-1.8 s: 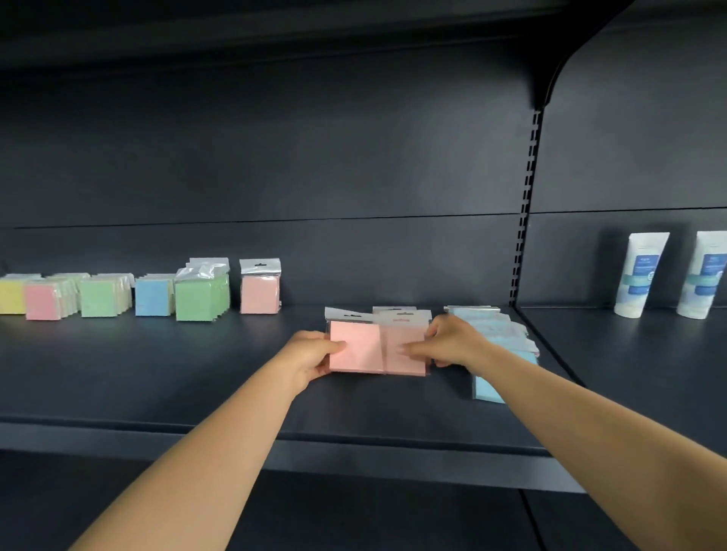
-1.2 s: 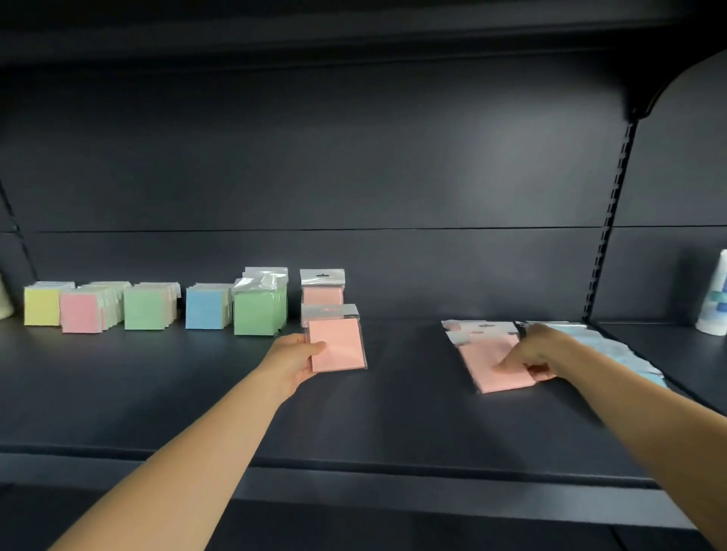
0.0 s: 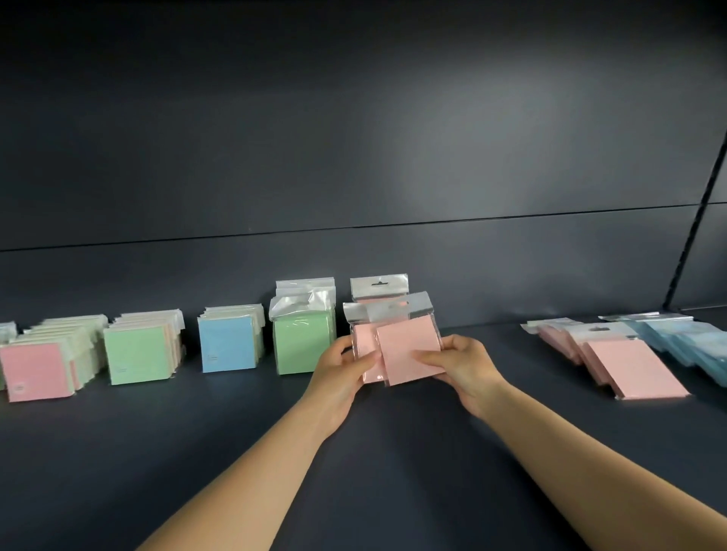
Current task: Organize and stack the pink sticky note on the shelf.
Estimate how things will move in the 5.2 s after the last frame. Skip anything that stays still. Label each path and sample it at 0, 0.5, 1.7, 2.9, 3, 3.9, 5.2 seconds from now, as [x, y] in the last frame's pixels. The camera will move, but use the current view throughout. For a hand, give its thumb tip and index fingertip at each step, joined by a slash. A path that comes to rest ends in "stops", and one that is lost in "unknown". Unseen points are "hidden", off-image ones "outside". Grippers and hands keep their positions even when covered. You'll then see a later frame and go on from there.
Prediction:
pink sticky note pack: [408, 345] [389, 334] [387, 336] [387, 336] [387, 336] hidden hidden
pink sticky note pack: [636, 366] [636, 366] [636, 366] [532, 357] [489, 365] [391, 367] hidden
pink sticky note pack: [594, 361] [594, 361] hidden [590, 358] [589, 355] [505, 330] [383, 337]
left hand: [379, 356]/[377, 338] [370, 336]/[368, 314] [627, 448]/[573, 400] [515, 371]/[516, 359] [473, 379]/[471, 365] [379, 376]/[368, 364] [361, 347]/[362, 318]
right hand: [410, 357]/[424, 351] [402, 338]/[409, 316] outside [604, 372]/[613, 341] [600, 376]/[609, 343] [518, 340]/[530, 338] [404, 339]/[404, 328]

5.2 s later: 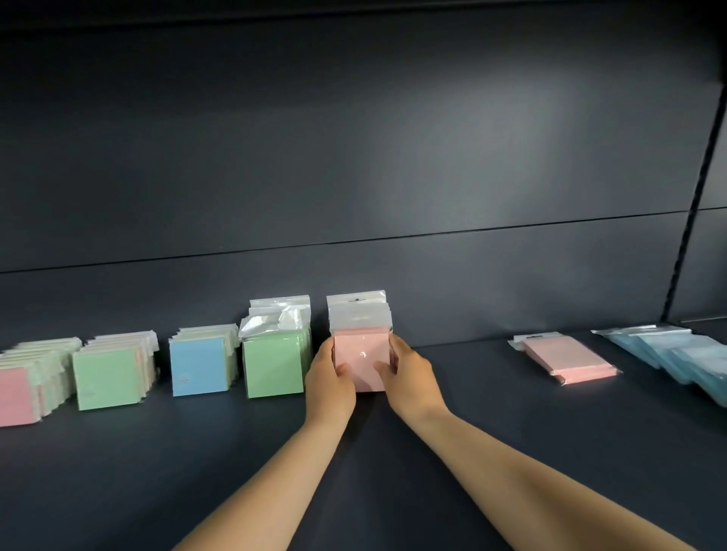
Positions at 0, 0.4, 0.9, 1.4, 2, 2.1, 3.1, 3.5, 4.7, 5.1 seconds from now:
pink sticky note pack: [565, 353] [565, 353] [565, 353] [565, 353] [571, 353] [564, 353] [462, 358] [462, 354] hidden hidden
pink sticky note pack: hidden hidden hidden hidden hidden hidden [556, 361] [566, 357] [356, 359] [360, 356]
left hand: [337, 367]/[340, 336] [349, 378]/[345, 360] [489, 496]/[453, 444] [591, 426]/[541, 394] [569, 346]/[547, 361] [573, 353]/[538, 361] [472, 380]/[463, 358] [452, 356]/[458, 347] [343, 365]/[340, 333] [346, 367]/[343, 326]
right hand: [382, 358]/[384, 346] [405, 364]/[412, 338] [703, 504]/[677, 425] outside [640, 364]/[627, 349] [632, 363]/[619, 350] [565, 373]/[563, 356] [584, 354]/[581, 350] [381, 366]/[384, 343] [374, 371]/[372, 336]

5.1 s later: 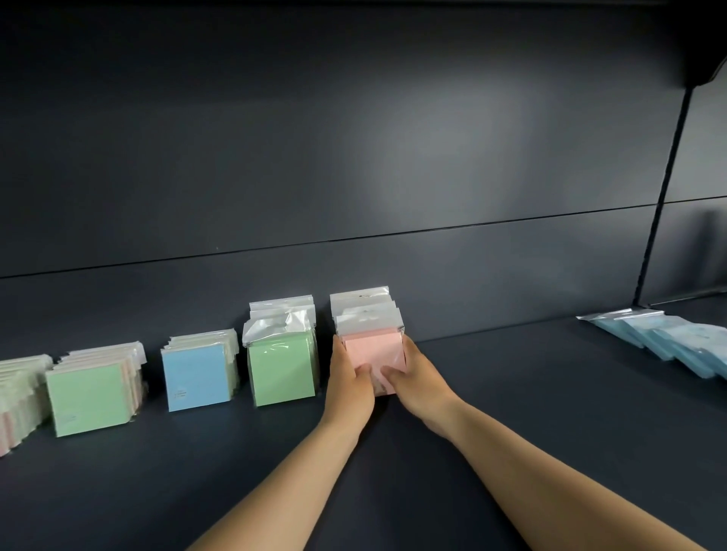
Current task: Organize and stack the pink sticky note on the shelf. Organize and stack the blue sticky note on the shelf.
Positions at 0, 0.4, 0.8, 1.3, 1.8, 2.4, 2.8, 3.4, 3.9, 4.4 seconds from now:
blue sticky note pack: outside outside outside outside outside outside outside [674, 357] [678, 363] [722, 366]
left hand: [361, 368]/[353, 326] [359, 368]/[354, 328] [377, 386]/[341, 352] [495, 462]/[453, 415] outside outside outside [666, 369]/[642, 361] [669, 371]/[642, 359] outside/[716, 364]
right hand: [389, 370]/[382, 334] [388, 371]/[385, 339] [407, 364]/[416, 337] [671, 433]/[625, 377] outside outside outside outside outside outside

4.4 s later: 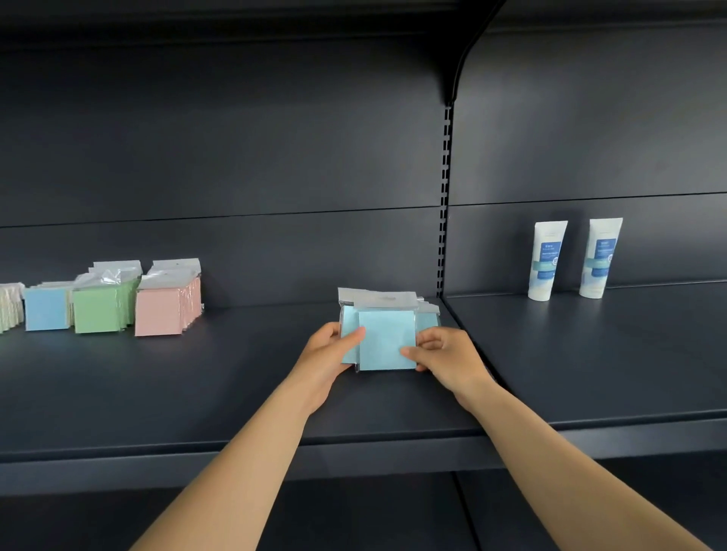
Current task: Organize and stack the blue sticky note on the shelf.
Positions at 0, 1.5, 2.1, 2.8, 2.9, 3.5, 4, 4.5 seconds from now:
blue sticky note pack: [386, 337] [252, 290] [242, 286] stops
blue sticky note pack: hidden [414, 332] [414, 332] [414, 332] [414, 332] [385, 330] [287, 321] [220, 308]
blue sticky note pack: hidden [391, 325] [391, 325] [403, 323] [405, 323] [416, 321] [411, 320] [256, 307]
left hand: [363, 331]/[363, 333] [238, 299]/[238, 285] [234, 286]/[225, 267] [360, 295]/[358, 280] [370, 299]/[366, 285] [376, 335]/[378, 330] [278, 328]/[283, 318] [222, 300]/[236, 289]
right hand: [400, 348]/[411, 343] [258, 292]/[264, 285] [264, 290]/[281, 280] [431, 303]/[436, 284] [439, 306]/[442, 285] [425, 327]/[434, 330] [411, 323]/[427, 326] [261, 308]/[267, 305]

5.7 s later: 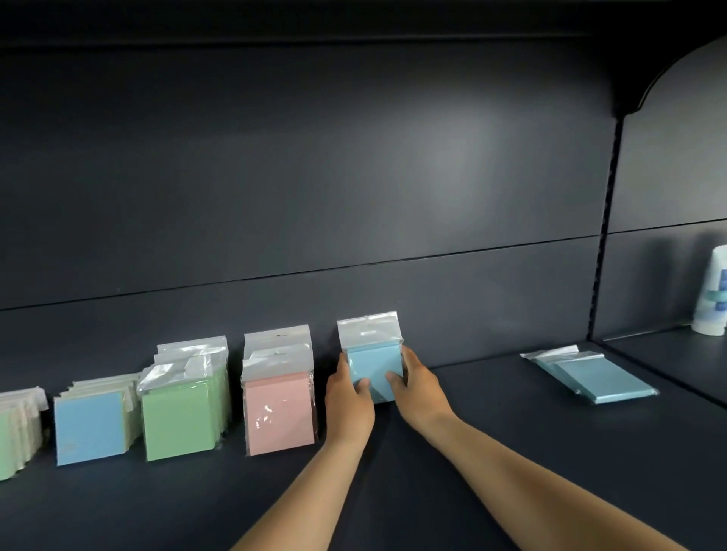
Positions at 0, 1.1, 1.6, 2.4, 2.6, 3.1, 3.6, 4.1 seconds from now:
blue sticky note pack: [604, 378] [604, 376] [569, 378] [451, 401] [425, 395] [355, 394] hidden hidden
blue sticky note pack: [559, 370] hidden hidden [566, 371] [540, 385] [405, 403] [384, 377] [378, 372]
left hand: [360, 378]/[342, 348] [633, 372]/[596, 370] [599, 393]/[567, 392] [463, 415]/[457, 398] [434, 410]/[424, 388] [387, 409]/[376, 390] [365, 389]/[354, 364] [365, 394]/[344, 362]
right hand: [390, 370]/[388, 345] [680, 355]/[660, 335] [645, 373]/[622, 357] [566, 380]/[564, 366] [546, 371]/[547, 364] [420, 403]/[421, 401] [403, 382]/[402, 362] [393, 387]/[393, 355]

